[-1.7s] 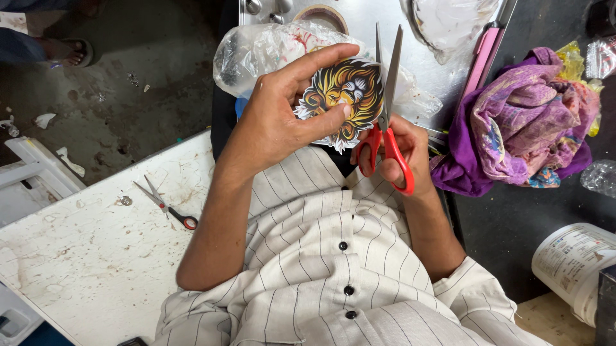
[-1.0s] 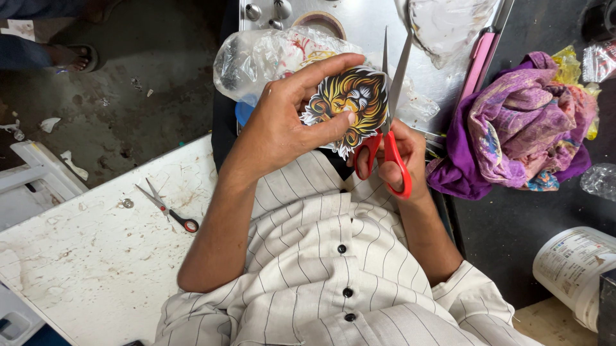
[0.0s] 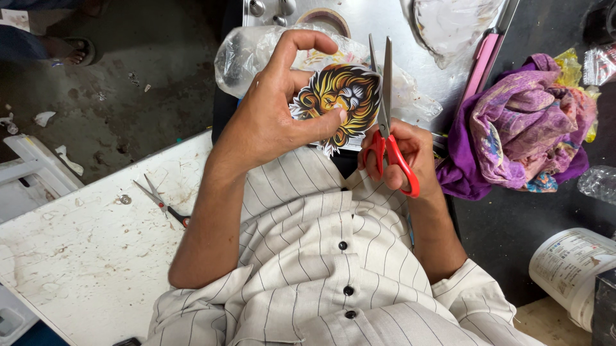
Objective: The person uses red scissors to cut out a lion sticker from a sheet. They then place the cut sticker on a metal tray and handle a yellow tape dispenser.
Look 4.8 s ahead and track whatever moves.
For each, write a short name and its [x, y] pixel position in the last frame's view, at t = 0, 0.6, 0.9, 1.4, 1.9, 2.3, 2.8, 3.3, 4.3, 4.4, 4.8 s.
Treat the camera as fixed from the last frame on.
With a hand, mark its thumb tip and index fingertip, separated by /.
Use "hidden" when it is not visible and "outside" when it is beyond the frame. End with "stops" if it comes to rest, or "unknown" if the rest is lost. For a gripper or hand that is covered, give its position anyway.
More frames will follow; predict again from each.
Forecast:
red-handled scissors: [385, 130] [386, 133] [388, 130] [390, 132] [384, 132] [390, 132] [385, 131] [399, 117] hidden hidden [541, 109]
crowned lion sticker: [342, 104] [345, 111] [350, 110] [353, 115] [342, 113] [353, 114] [349, 115] [347, 115] [338, 110] [346, 120] [361, 137]
left hand: [346, 115]/[333, 49] [354, 107]/[346, 96] [358, 104]/[350, 98] [362, 108]/[352, 103] [353, 110]/[344, 98] [363, 107]/[353, 102] [360, 109]/[349, 104] [357, 109]/[351, 99] [328, 85]/[334, 72] [342, 94]/[345, 76] [371, 111]/[362, 95]
right hand: [397, 182]/[367, 143] [401, 180]/[358, 136] [397, 176]/[358, 132] [401, 181]/[359, 136] [398, 182]/[361, 136] [402, 177]/[359, 134] [391, 176]/[357, 136] [401, 164]/[377, 131] unknown

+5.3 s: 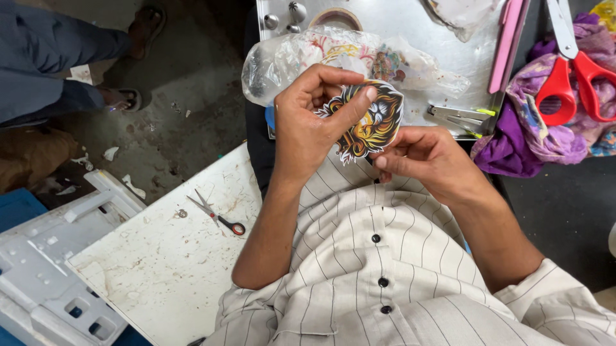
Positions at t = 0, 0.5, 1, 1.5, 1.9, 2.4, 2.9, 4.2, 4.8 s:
crowned lion sticker: [368, 120] [369, 127] [444, 57] [436, 76] [419, 94] [399, 100] [388, 104] [384, 108] [398, 97]
left hand: [371, 93]/[360, 81] [371, 96]/[369, 85] [391, 92]/[390, 66] [395, 82]/[398, 87] [380, 82]/[384, 99] [365, 77]/[367, 99] [354, 84]/[356, 88] [342, 85]/[350, 90] [353, 83]/[362, 77]
right hand: [383, 160]/[376, 155] [431, 104]/[416, 98] [488, 69]/[481, 70] [432, 113]/[480, 48] [400, 144]/[452, 56] [373, 149]/[435, 75] [415, 132]/[422, 73] [383, 149]/[432, 65] [390, 140]/[443, 55]

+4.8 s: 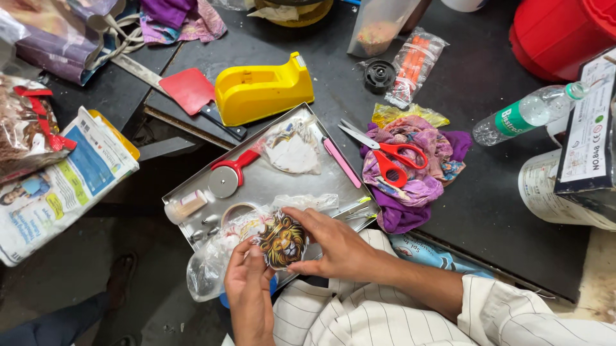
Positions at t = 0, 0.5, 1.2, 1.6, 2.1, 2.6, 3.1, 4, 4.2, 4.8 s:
crowned lion sticker: [282, 240] [282, 235] [277, 224] [271, 227] [276, 223] [282, 210] [285, 191] [292, 176] stops
left hand: [251, 250]/[258, 239] [254, 244]/[257, 233] [246, 237]/[253, 232] [242, 236]/[246, 231] [256, 236]/[256, 228] [267, 228]/[259, 214] [270, 214]/[260, 197] [276, 203]/[269, 188] [274, 200]/[270, 187] [265, 197]/[278, 193]
right hand: [290, 272]/[283, 207] [288, 271]/[281, 202] [286, 256]/[284, 193] [285, 259]/[282, 199] [284, 253]/[282, 198] [303, 231]/[300, 189] [312, 205]/[309, 170] [307, 216]/[313, 152] [305, 215]/[316, 154] [304, 215]/[318, 156]

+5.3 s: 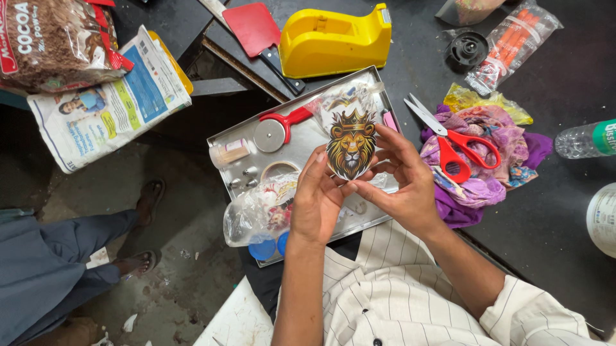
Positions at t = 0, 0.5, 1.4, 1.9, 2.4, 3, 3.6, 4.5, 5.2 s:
crowned lion sticker: [351, 146] [348, 147] [340, 153] [346, 156] [397, 132] [414, 119] [373, 82] [354, 103] [354, 103]
left hand: [319, 155]/[345, 143] [314, 155]/[343, 136] [315, 154]/[348, 142] [326, 156]/[359, 142] [330, 157]/[362, 154] [299, 166]/[317, 155] [196, 234]/[208, 222] [215, 228]/[225, 219] [217, 237]/[227, 229]
right hand: [355, 186]/[380, 126] [350, 189]/[372, 128] [349, 194]/[387, 121] [363, 192]/[406, 125] [400, 180]/[476, 101] [400, 169]/[475, 97] [357, 133]/[401, 78] [320, 230]/[309, 209] [329, 234]/[319, 230]

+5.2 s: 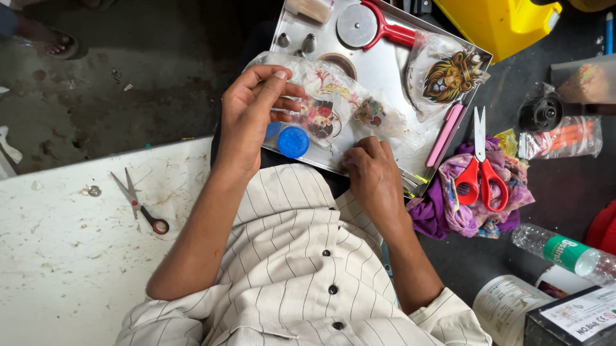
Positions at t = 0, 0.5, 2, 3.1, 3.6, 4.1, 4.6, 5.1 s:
white paper scraps: hidden [341, 161] [349, 142] [278, 103] [227, 71] [235, 97] hidden hidden
left hand: [280, 75]/[288, 78] [285, 76]/[294, 80] [374, 147]/[375, 143] [280, 95]/[286, 99] [211, 72]/[223, 81] [217, 101]/[226, 106] [7, 71]/outside [283, 80]/[275, 58]
right hand: [350, 165]/[347, 155] [350, 165]/[351, 158] [378, 151]/[389, 137] [383, 147]/[386, 138] [385, 141]/[385, 136] [383, 141]/[381, 139] [385, 136]/[384, 130] [440, 135]/[440, 129]

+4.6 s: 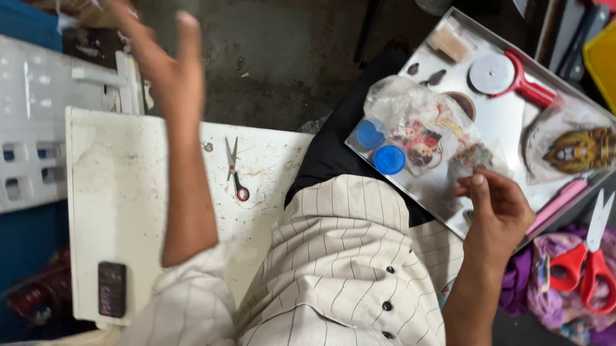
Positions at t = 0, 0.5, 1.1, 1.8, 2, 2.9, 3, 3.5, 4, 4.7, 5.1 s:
crowned lion sticker: [579, 150] [579, 150] [579, 150] [579, 150] [579, 150] [595, 141] [571, 149] outside [559, 177] [556, 163] [556, 163]
clear bag of cartoon couple stickers: [419, 123] [411, 119] [459, 138] [467, 144] [459, 160] [460, 151] [463, 142] [527, 157] hidden hidden hidden
clear bag of white cutouts: [561, 142] [561, 142] [561, 142] [561, 142] [561, 142] [568, 134] [549, 136] outside [538, 168] [539, 154] [539, 154]
small clear bag with colorful stickers: [478, 158] [478, 158] [478, 158] [478, 158] [478, 158] [478, 158] [478, 158] [478, 158] [478, 158] [478, 158] [427, 168]
left hand: [189, 32]/[127, 11] [394, 94]/[392, 73] [465, 153]/[494, 116] [458, 173]/[449, 114] [454, 185]/[455, 160] [458, 150]/[460, 115] [461, 146]/[461, 106] [495, 165]/[526, 124] [421, 95]/[419, 52] [399, 87]/[390, 59] [392, 81]/[387, 61]
right hand: [478, 176]/[479, 170] [542, 194]/[545, 188] [509, 191]/[574, 172] [479, 186]/[484, 164] [508, 194]/[581, 176] [576, 159]/outside [562, 163]/outside outside [557, 194]/[609, 194] [506, 190]/[534, 183] [432, 176]/[465, 148]

